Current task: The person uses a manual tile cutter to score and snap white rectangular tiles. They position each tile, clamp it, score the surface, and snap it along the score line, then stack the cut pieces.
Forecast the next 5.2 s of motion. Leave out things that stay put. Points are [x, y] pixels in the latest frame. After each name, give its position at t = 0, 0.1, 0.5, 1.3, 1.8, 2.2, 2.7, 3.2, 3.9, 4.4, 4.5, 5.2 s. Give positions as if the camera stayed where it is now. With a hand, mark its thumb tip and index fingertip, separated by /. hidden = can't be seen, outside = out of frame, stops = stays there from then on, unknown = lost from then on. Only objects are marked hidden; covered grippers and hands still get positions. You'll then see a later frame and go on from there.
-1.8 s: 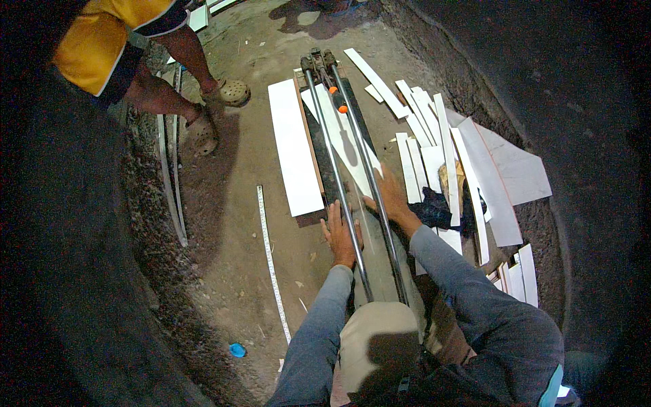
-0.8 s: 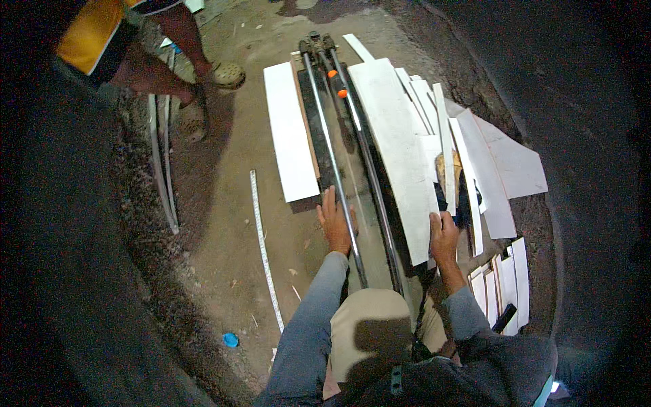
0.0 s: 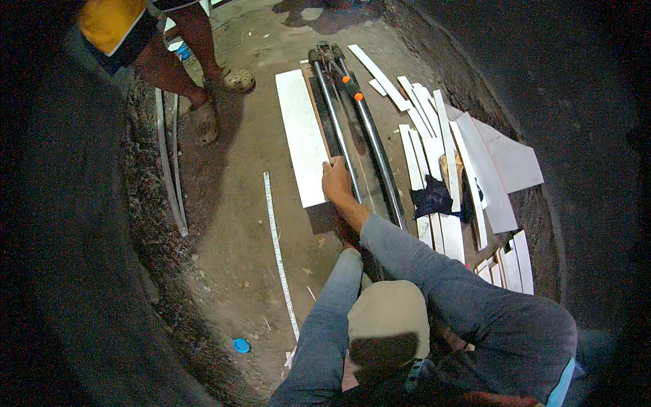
white rectangular tile: hidden hidden hidden hidden hidden hidden hidden outside outside hidden hidden [584, 319]
left hand: [357, 207]/[351, 196] [357, 206]/[351, 196] [361, 205]/[355, 196] [364, 200]/[356, 191] [370, 194]/[360, 185] [369, 187]/[352, 171] [377, 188]/[359, 172] [372, 191]/[354, 176] [374, 199]/[356, 182] [464, 201]/[434, 159] [567, 179]/[545, 142] [560, 318]/[559, 284]
right hand: [325, 163]/[331, 162] [326, 169]/[334, 158] [330, 195]/[328, 170] [324, 189]/[324, 169] [398, 144]/[401, 139] [400, 162]/[399, 166] [385, 60]/[376, 64] outside/[369, 3] [452, 58]/[433, 51] [615, 259]/[609, 197] [605, 289]/[609, 230] unknown

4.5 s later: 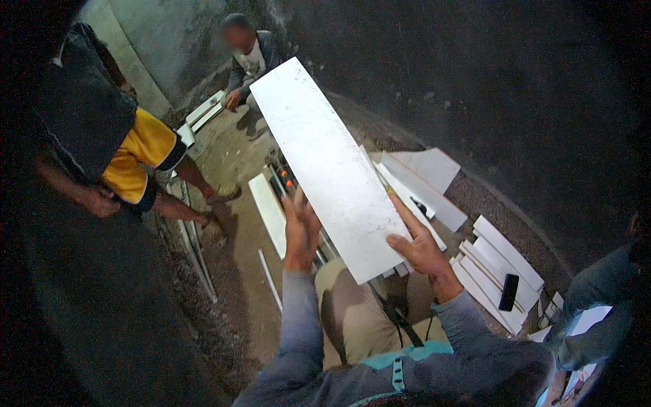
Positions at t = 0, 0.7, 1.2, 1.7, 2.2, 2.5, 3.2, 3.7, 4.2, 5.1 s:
white rectangular tile: [331, 168] [375, 260] [383, 267] [395, 254] [405, 266] [404, 259] [399, 231] [357, 231] [331, 239] [319, 235]
left hand: [287, 202]/[310, 185] [359, 268]/[377, 250] [357, 266]/[378, 255] [371, 243]/[392, 239] [387, 262]/[409, 260] [392, 278]/[401, 265] [274, 234]/[275, 233] [339, 290]/[327, 279] [352, 285]/[328, 275] [343, 275]/[322, 268]
right hand: [388, 238]/[395, 197] [388, 257]/[404, 204] [384, 252]/[397, 207] [415, 375]/[435, 340] [422, 371]/[444, 324] [430, 254]/[471, 198] [432, 239]/[438, 243] [372, 234]/[376, 238] [347, 244]/[346, 240] [352, 271]/[349, 253]

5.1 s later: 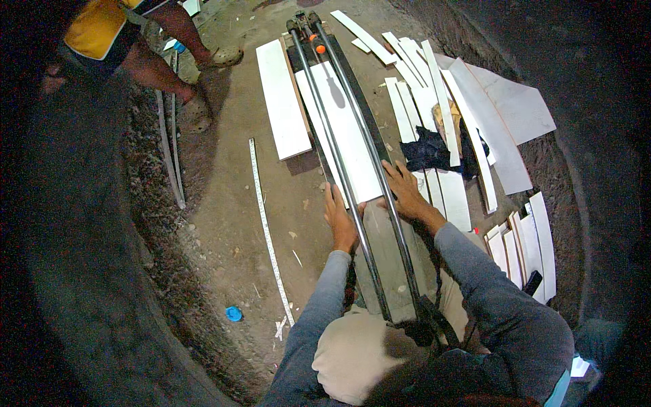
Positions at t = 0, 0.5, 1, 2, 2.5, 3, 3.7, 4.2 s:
white rectangular tile: [338, 132] [331, 116] [329, 108] [323, 94] stops
tile cutter sliding handle with orange and black grip: [316, 43] [316, 43] [316, 43] [298, 46] [311, 40] [382, 168] [371, 218] [357, 225]
left hand: [364, 203]/[334, 186] [346, 190]/[322, 173] [350, 204]/[330, 184] [342, 193]/[323, 173] [345, 186]/[326, 169] [347, 183]/[331, 168] [341, 187]/[329, 174] [316, 151]/[310, 142]
right hand: [379, 202]/[381, 171] [364, 175]/[368, 146] [355, 159]/[359, 131] [311, 31]/[307, 42] [313, 37]/[313, 45] [358, 164]/[354, 172] [371, 210]/[372, 212] [377, 212]/[374, 218]

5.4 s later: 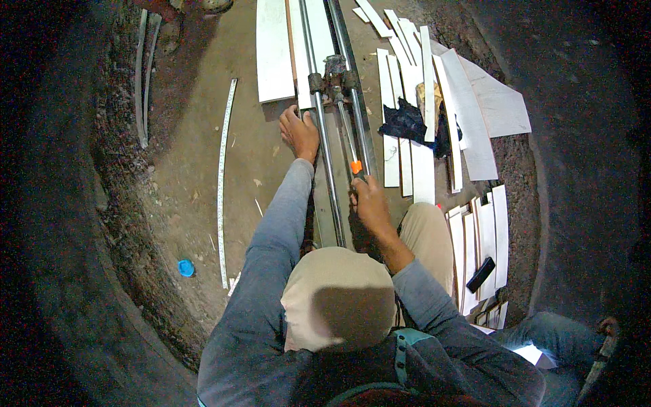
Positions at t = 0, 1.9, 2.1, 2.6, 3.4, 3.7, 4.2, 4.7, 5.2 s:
tile cutter sliding handle with orange and black grip: [360, 186] [363, 167] [347, 95] outside outside outside outside outside outside
left hand: [307, 112]/[293, 106] [314, 104]/[307, 91] [313, 97]/[305, 84] stops
right hand: [357, 178]/[354, 186] [355, 156]/[360, 156] [342, 85]/[348, 91] outside outside outside outside outside outside

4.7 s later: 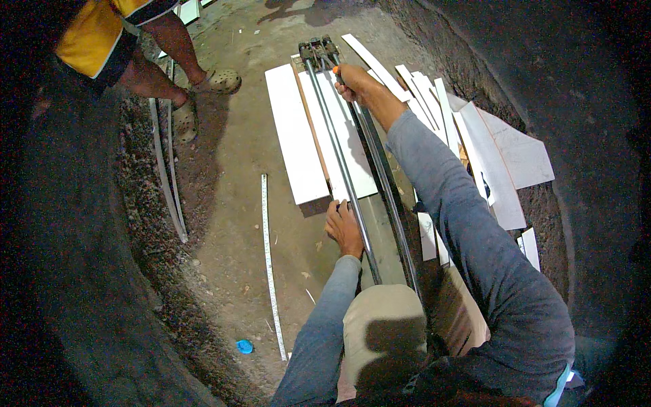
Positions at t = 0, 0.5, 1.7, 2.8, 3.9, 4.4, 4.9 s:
tile cutter sliding handle with orange and black grip: [342, 79] [345, 93] [345, 87] [346, 94] [341, 88] [346, 101] [344, 102]
right hand: [336, 66]/[335, 78] [332, 86]/[337, 98] [334, 76]/[337, 87] [334, 91]/[338, 102] [334, 80]/[337, 90] [337, 91]/[339, 105] [338, 92]/[340, 107]

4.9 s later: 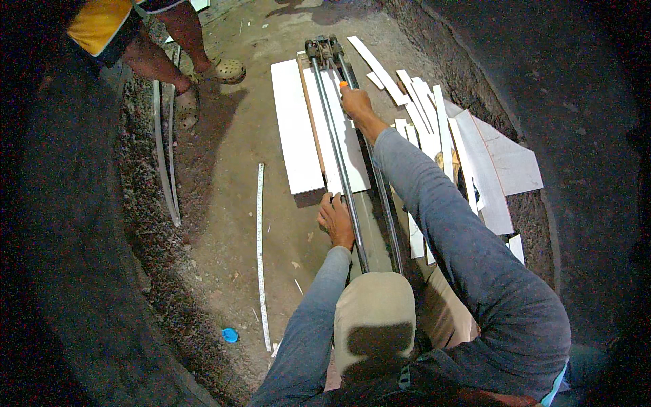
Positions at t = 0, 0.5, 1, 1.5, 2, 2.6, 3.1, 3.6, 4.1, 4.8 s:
white rectangular tile: [337, 129] [337, 129] [337, 129] [351, 129] [350, 131] [358, 137] stops
tile cutter sliding handle with orange and black grip: [348, 95] [355, 119] [353, 75] [353, 75] [353, 75] hidden hidden hidden hidden hidden
left hand: [346, 205]/[338, 194] [349, 231]/[342, 221] [345, 204]/[335, 187] [353, 204]/[350, 190] [344, 204]/[333, 192] [343, 210]/[325, 196] [342, 203]/[331, 190] [337, 207]/[329, 193] stops
right hand: [343, 86]/[342, 101] [346, 109]/[348, 122] [380, 158]/[377, 160] [381, 172]/[390, 167] [381, 187]/[382, 176] [370, 192]/[377, 178] [375, 184]/[384, 172] stops

